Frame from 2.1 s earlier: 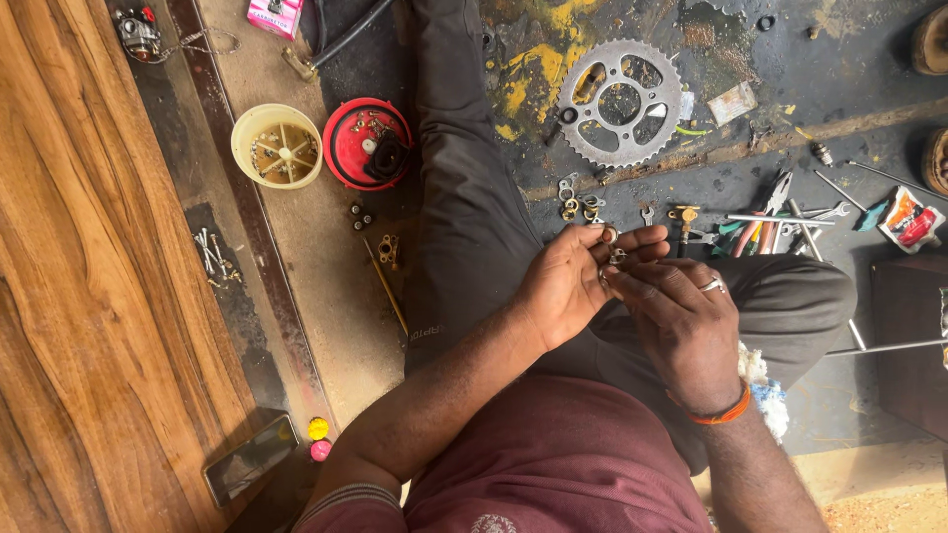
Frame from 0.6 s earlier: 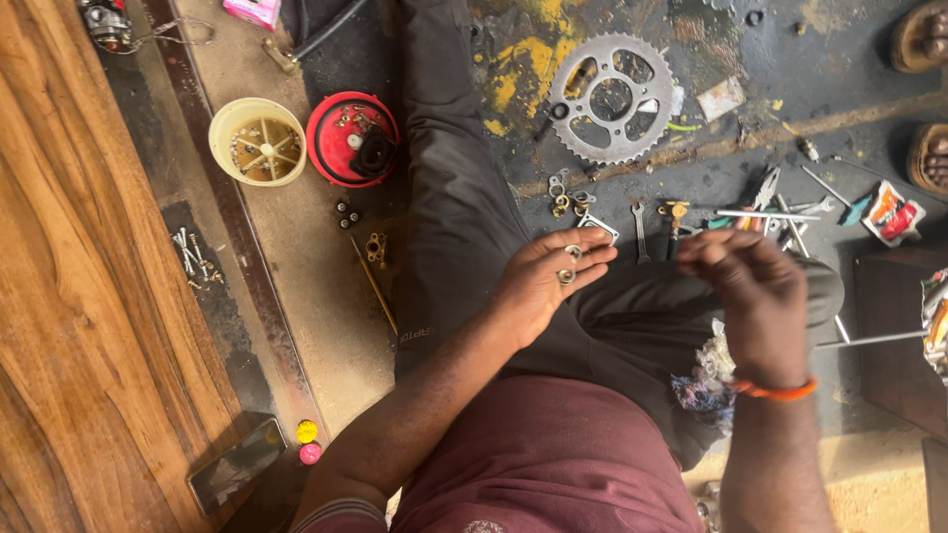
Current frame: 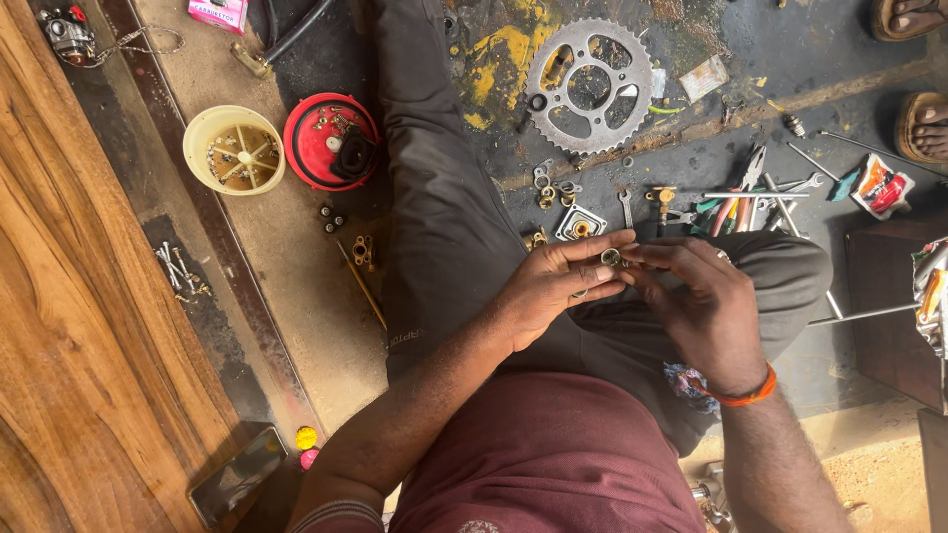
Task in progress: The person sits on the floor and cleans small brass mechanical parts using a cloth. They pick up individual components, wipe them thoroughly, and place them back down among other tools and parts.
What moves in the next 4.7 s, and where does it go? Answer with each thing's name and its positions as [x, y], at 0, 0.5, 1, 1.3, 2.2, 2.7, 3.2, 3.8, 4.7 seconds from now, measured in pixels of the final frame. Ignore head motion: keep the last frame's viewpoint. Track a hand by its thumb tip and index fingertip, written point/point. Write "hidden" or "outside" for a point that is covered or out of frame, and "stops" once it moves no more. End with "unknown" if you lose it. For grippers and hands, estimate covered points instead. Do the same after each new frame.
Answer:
small round metal valve cup: [610, 258] [608, 259] [609, 250] [608, 248] [602, 245] [604, 254] [602, 257] [608, 254] [585, 224]
small silver metal disc: [579, 293] [578, 286] hidden hidden hidden hidden hidden hidden [562, 254]
left hand: [605, 269]/[627, 240] [589, 249]/[622, 238] [571, 224]/[623, 227] [574, 225]/[621, 228] [588, 244]/[614, 227] [596, 249]/[616, 235] [596, 250]/[617, 235] [600, 255]/[614, 224] [572, 224]/[598, 230]
right hand: [639, 287]/[639, 252] [626, 283]/[625, 248] [587, 296]/[586, 271] [592, 280]/[591, 255] [637, 267]/[632, 246] [624, 261]/[622, 244] [612, 267]/[612, 249] [617, 260]/[614, 242] [687, 290]/[697, 268]

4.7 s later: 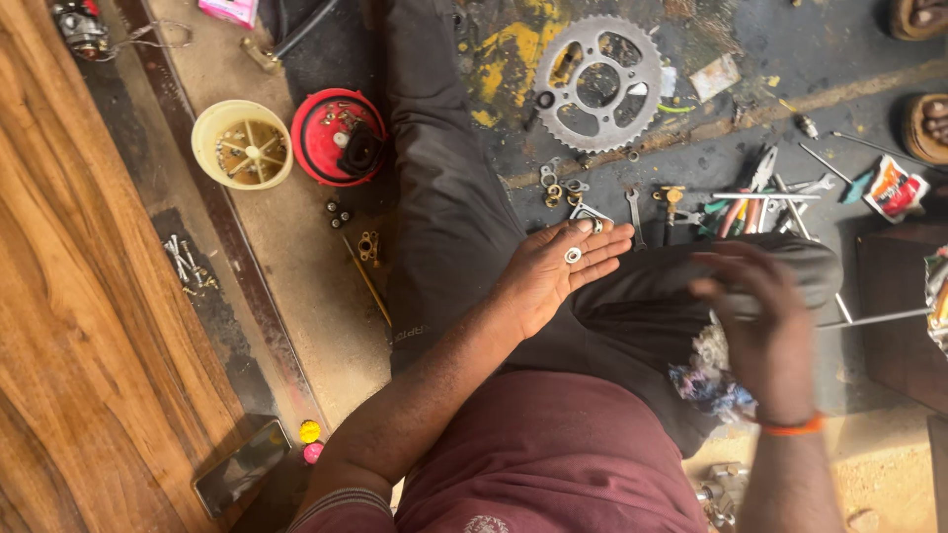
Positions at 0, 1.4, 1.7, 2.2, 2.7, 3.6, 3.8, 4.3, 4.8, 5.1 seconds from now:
small round metal valve cup: [595, 225] hidden hidden [527, 221] hidden hidden hidden hidden [649, 294] [624, 294]
thin small O-ring: [633, 155] [633, 155] [633, 155] hidden hidden hidden [844, 305] [782, 306] hidden hidden
left hand: [582, 225]/[609, 231] [580, 259]/[599, 270] [566, 251]/[583, 259] [525, 227]/[539, 232] [505, 213]/[519, 218] [553, 244]/[562, 247] [565, 248]/[574, 253] [594, 259]/[601, 265] [621, 286]/[639, 296] [607, 291]/[625, 297]
right hand: [696, 294]/[707, 272] [599, 278]/[599, 261] [619, 285]/[612, 264] [626, 160]/[642, 155] [628, 146]/[641, 148] [778, 304]/[779, 301] [849, 303]/[854, 303] [781, 308]/[789, 307] [661, 320]/[670, 301] [638, 318]/[636, 297]

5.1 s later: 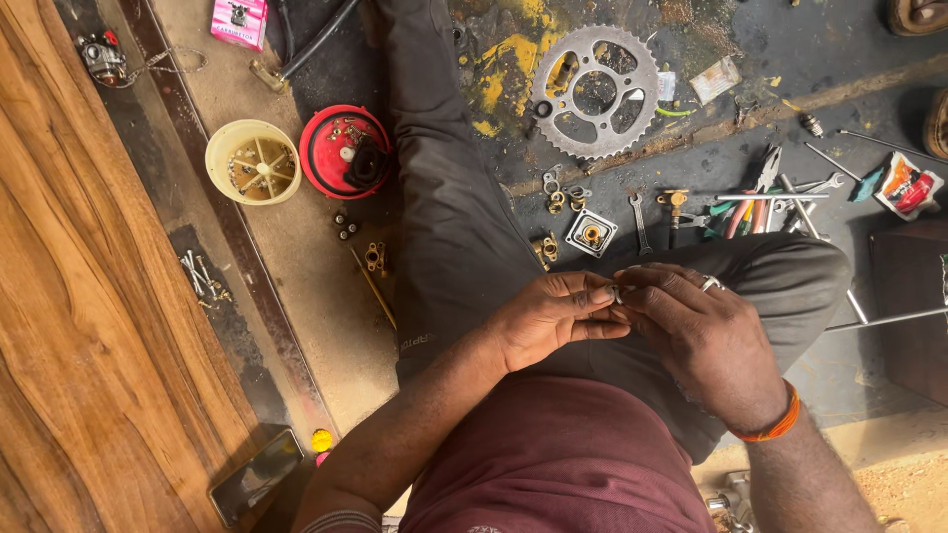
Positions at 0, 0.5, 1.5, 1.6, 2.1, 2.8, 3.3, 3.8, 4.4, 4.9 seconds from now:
small round metal valve cup: [615, 293] hidden hidden hidden hidden [618, 269] [616, 296] [617, 308] [614, 327] [618, 306]
black rubber seal ring: [542, 108] [542, 108] [556, 125] [571, 134] [654, 185] [619, 267] [614, 294] [615, 308] [612, 324] [615, 305]
left hand: [600, 290]/[619, 296] [598, 313]/[611, 323] [552, 258]/[562, 261] [555, 256]/[564, 260] [572, 244]/[585, 249] [600, 272]/[620, 274] [607, 308]/[606, 274] [607, 319]/[605, 299] [616, 344]/[604, 322] [620, 322]/[616, 298]
right hand: [627, 317]/[625, 295] [611, 339]/[614, 301] [551, 136]/[553, 119] [577, 155]/[581, 137] [675, 189]/[653, 174] [629, 295]/[625, 260] [629, 309]/[631, 286] [637, 323]/[643, 311] [638, 346]/[643, 325] [632, 323]/[642, 298]

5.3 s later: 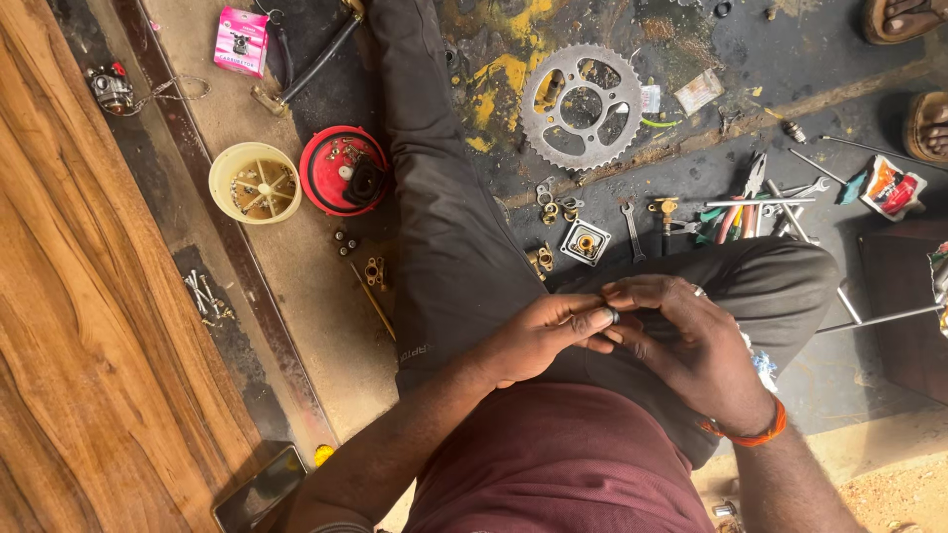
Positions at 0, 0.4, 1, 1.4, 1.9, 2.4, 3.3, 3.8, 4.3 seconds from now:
small round metal valve cup: [612, 315] [616, 311] [610, 306] [629, 299] [625, 301] [622, 300] [615, 304] [611, 311] [618, 318]
black rubber seal ring: [612, 315] [616, 311] [610, 306] [629, 299] [625, 301] [622, 300] [617, 304] [611, 311] [618, 318]
left hand: [599, 309]/[631, 306] [597, 294]/[623, 320] [605, 305]/[603, 294] [611, 310]/[620, 272] [617, 312]/[623, 279] [615, 309]/[619, 281] [596, 298]/[624, 296] [591, 294]/[622, 310] [597, 307]/[620, 323]
right hand: [615, 337]/[618, 299] [612, 332]/[627, 295] [608, 323]/[623, 296] [643, 309]/[627, 295] [638, 310]/[634, 295] [634, 316]/[640, 300] [612, 328]/[633, 291] [605, 332]/[616, 293] [607, 338]/[616, 297]

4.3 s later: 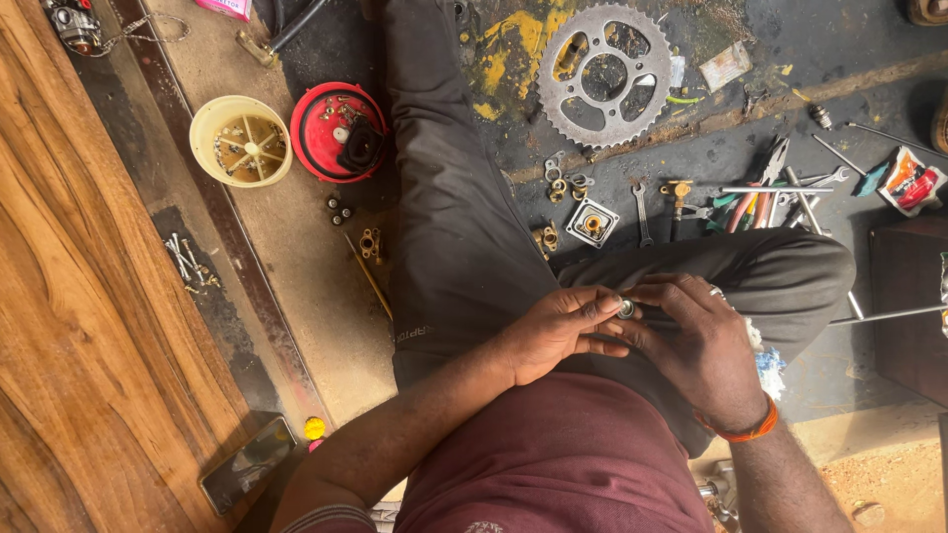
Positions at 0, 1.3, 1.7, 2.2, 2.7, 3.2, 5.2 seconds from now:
small round metal valve cup: [627, 308] [420, 241] [355, 262] [323, 230] [334, 205] stops
black rubber seal ring: [627, 308] [420, 241] [355, 262] [323, 230] [334, 205] stops
left hand: [607, 297]/[628, 314] [372, 216]/[400, 208] [342, 243]/[355, 242] [324, 230]/[309, 221] [456, 213]/[410, 192] [397, 217]/[372, 212] unknown
right hand: [617, 331]/[631, 289] [434, 256]/[422, 202] [671, 281]/[682, 227] [692, 292]/[715, 239] [688, 374]/[692, 319] [818, 287]/[829, 293] outside

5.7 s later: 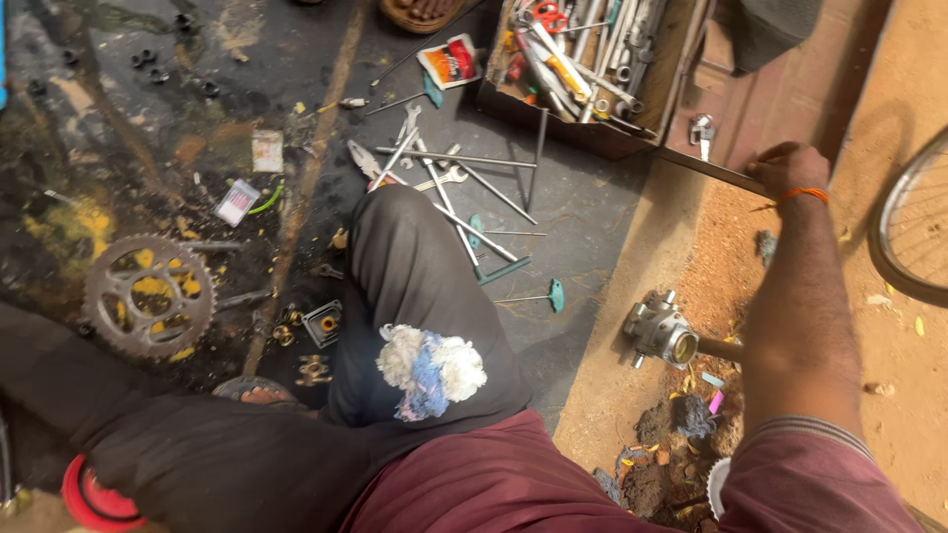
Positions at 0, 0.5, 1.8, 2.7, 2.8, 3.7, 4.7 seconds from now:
brass flanged valve body: hidden [169, 386] [209, 418] [207, 422] [208, 416] [226, 415] [252, 445]
left hand: [145, 407]/[140, 420] [116, 420]/[151, 397] [152, 436]/[180, 420] [149, 431]/[176, 418] [155, 426]/[181, 413] [174, 422]/[203, 408] [199, 450]/[226, 436]
right hand: [744, 164]/[760, 158] [496, 181]/[505, 167] [198, 425]/[186, 411] [240, 370]/[235, 364] [224, 377]/[223, 375] [189, 430]/[180, 410] [238, 453]/[214, 432]

